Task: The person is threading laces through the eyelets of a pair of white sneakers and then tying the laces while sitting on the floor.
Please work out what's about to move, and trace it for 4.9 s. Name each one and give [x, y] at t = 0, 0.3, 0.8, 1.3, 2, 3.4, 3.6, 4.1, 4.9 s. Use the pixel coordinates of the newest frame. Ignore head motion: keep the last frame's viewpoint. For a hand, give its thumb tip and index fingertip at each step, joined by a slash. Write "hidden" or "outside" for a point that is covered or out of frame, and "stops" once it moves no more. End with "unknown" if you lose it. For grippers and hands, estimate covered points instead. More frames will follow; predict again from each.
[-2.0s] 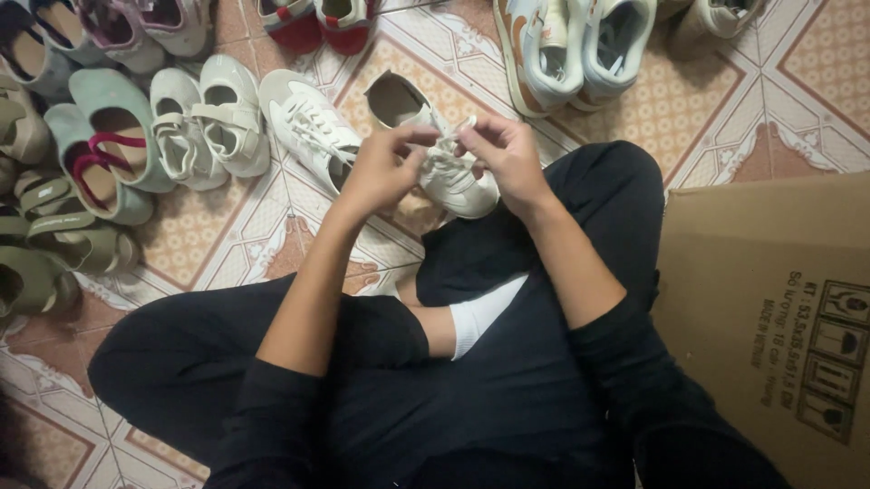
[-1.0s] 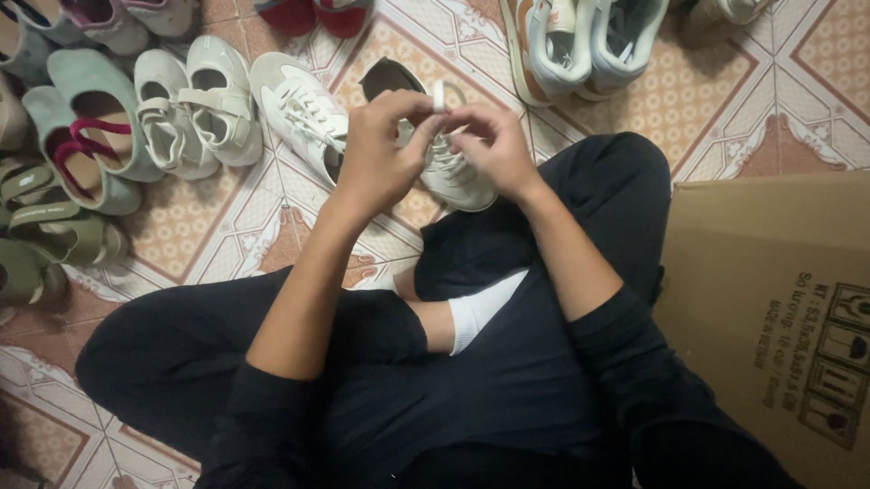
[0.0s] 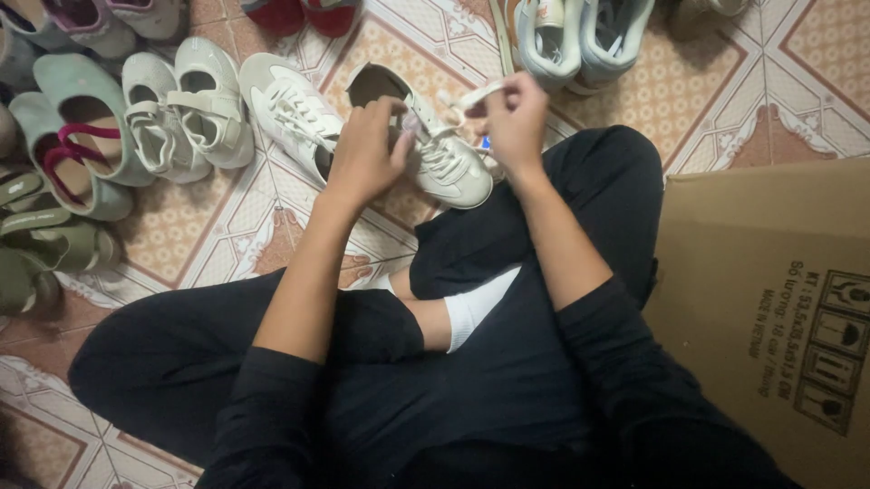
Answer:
white lace-up sneaker: [427, 139] [423, 140] [414, 134] [396, 98] [398, 140] [414, 151] [415, 144] [419, 142] [414, 137]
white shoelace: [455, 120] [475, 98] [462, 96] [406, 104] [401, 130] [413, 129] [412, 125] [429, 120] [461, 112]
left hand: [407, 137]/[401, 108] [408, 130]/[390, 98] [397, 117]/[392, 112] [370, 139]/[379, 138] [389, 164]/[390, 161] [417, 162]/[410, 133] [419, 168]/[407, 133] [394, 167]/[399, 135] [381, 164]/[386, 133]
right hand: [491, 89]/[491, 87] [573, 55]/[568, 50] [459, 105]/[470, 96] [416, 148]/[429, 128] [411, 172]/[417, 152] [426, 147]/[429, 144] [424, 138]/[428, 135] [452, 129]/[448, 96] [570, 23]/[550, 31]

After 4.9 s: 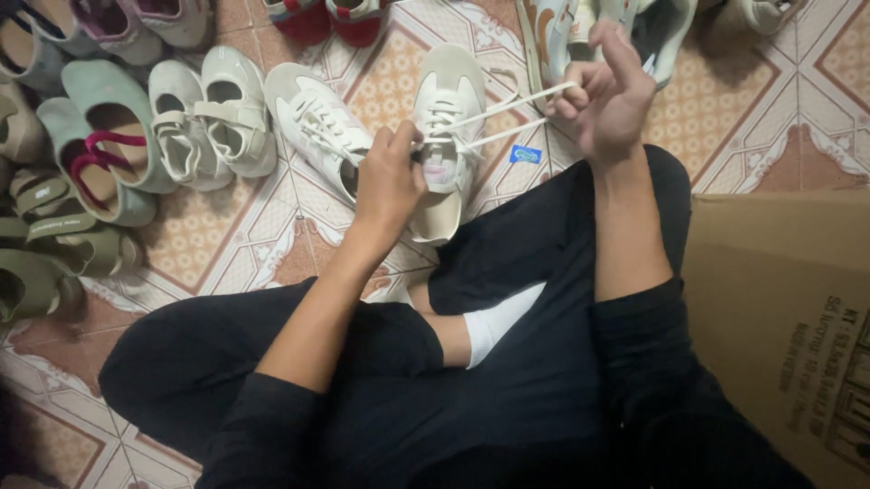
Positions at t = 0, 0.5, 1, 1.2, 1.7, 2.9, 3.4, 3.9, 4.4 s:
white lace-up sneaker: [444, 143] [425, 148] [430, 147] [431, 149] [440, 146] [448, 125] [456, 130] [462, 159] [468, 157]
white shoelace: [496, 120] [542, 110] [426, 133] [425, 136] [433, 136] [458, 133] [465, 120] [461, 141] [466, 120]
left hand: [409, 168]/[417, 137] [401, 169]/[400, 139] [424, 174]/[406, 133] [421, 164]/[404, 136] [438, 155]/[438, 138] [445, 167]/[432, 153] [436, 181]/[428, 173] [432, 191]/[428, 184] [435, 192]/[428, 188]
right hand: [616, 34]/[594, 42] [748, 35]/[759, 19] [434, 149]/[430, 133] [429, 150]/[424, 140] [440, 141]/[445, 132] [458, 120]/[460, 109] [479, 84]/[474, 77] [445, 145]/[469, 107] [462, 97]/[493, 101]

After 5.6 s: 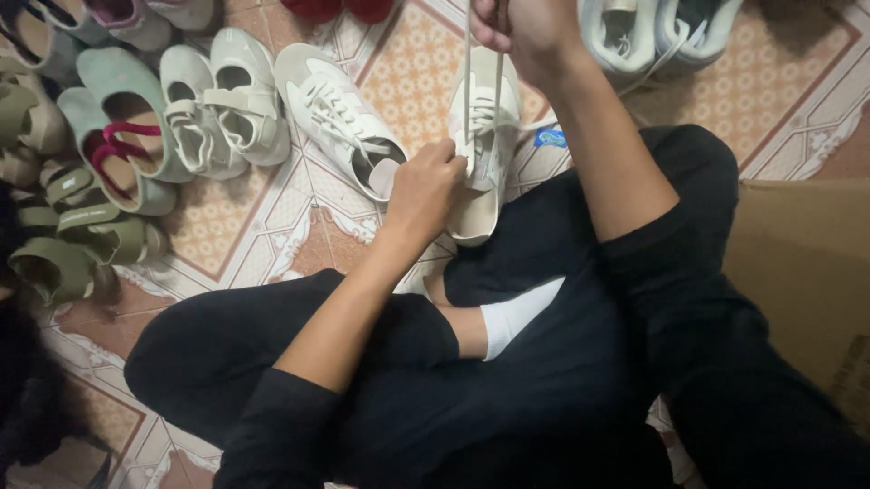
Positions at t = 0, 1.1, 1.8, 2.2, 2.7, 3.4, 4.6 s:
white lace-up sneaker: [481, 143] [490, 157] [506, 134] [487, 178] [487, 178] [487, 178] [472, 130]
white shoelace: [481, 95] [458, 184] [507, 174] [526, 254] [496, 304] [481, 392] [484, 192]
left hand: [455, 173]/[454, 172] [481, 163]/[484, 140] [496, 308]/[521, 292] [543, 406]/[559, 393] outside/[548, 486] [440, 478]/[449, 477] [446, 164]/[450, 136]
right hand: outside/[484, 3] [366, 415]/[325, 410] [532, 129]/[537, 94] [506, 182]/[511, 162] [490, 400]/[481, 392] [485, 471]/[482, 457] [486, 113]/[500, 111]

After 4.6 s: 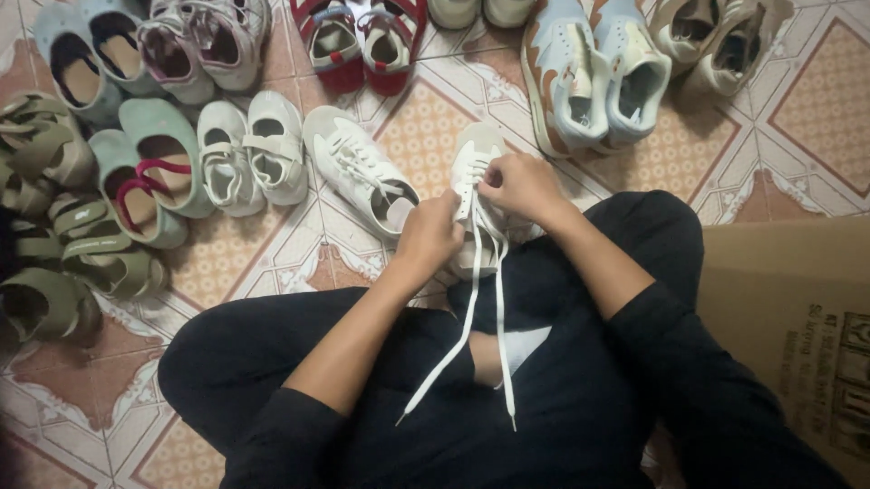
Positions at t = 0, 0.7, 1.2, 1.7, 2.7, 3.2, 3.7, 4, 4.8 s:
white lace-up sneaker: [476, 197] [471, 191] [467, 203] [468, 204] [470, 218] stops
white shoelace: [481, 251] [483, 246] [480, 251] [481, 250] [498, 191] [469, 211] [464, 215] stops
left hand: [453, 225]/[455, 202] [452, 222]/[454, 203] [446, 229]/[448, 209] [447, 227]/[451, 207] [444, 235]/[442, 220] stops
right hand: [484, 186]/[494, 185] [489, 170]/[494, 167] [488, 191]/[501, 194] [500, 167]/[505, 162] [721, 152]/[742, 96] [519, 245]/[484, 187] [463, 203]/[476, 195] [469, 193]/[480, 190] [467, 205]/[465, 195]

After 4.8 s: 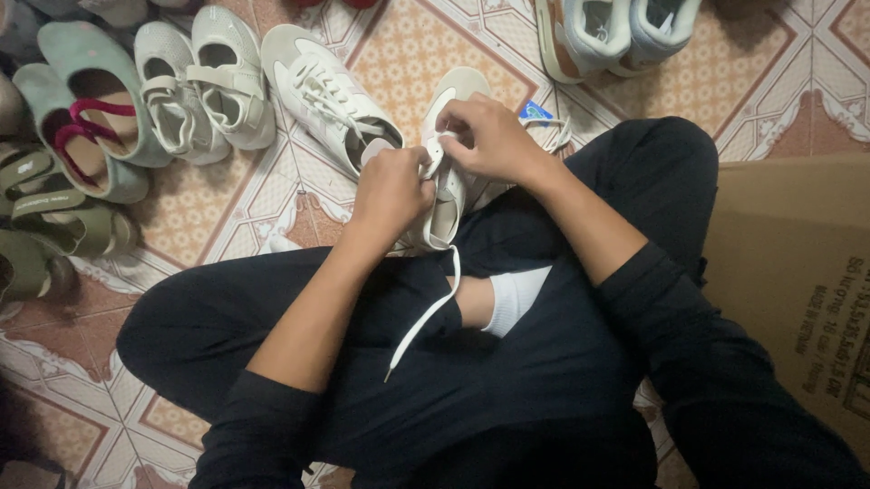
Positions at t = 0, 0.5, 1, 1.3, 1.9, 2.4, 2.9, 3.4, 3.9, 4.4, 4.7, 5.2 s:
white shoelace: [443, 160] [443, 155] [445, 158] [448, 163] [454, 152] [451, 154] [460, 141] [455, 142] [466, 128] [502, 110] [494, 140] [413, 258]
right hand: [448, 143]/[445, 132] [450, 135]/[461, 142] [449, 132]/[453, 142] [453, 123]/[461, 140] [460, 110]/[457, 122] [451, 122]/[453, 134] [477, 96]/[488, 134] [457, 137]/[479, 162] [469, 94]/[475, 115] [660, 9]/[647, 34] [565, 100]/[548, 123] [413, 244]/[418, 240]

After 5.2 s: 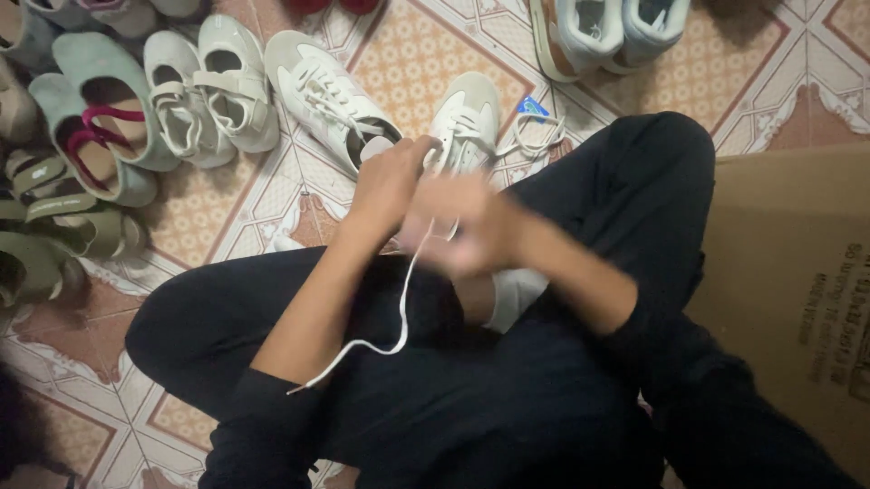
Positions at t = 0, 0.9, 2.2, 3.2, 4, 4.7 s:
white lace-up sneaker: [459, 143] [449, 184] [448, 167] [453, 157] [454, 156] [456, 147]
white shoelace: [415, 251] [419, 256] [429, 232] [433, 231] [437, 228] [440, 218]
left hand: [428, 182]/[435, 147] [339, 181]/[348, 125] [418, 186]/[433, 158] [427, 189]/[435, 163] stops
right hand: [415, 238]/[419, 234] [402, 357]/[416, 351] [476, 146]/[479, 142] [479, 122]/[483, 120] [489, 145]/[487, 133] [503, 112]/[507, 111]

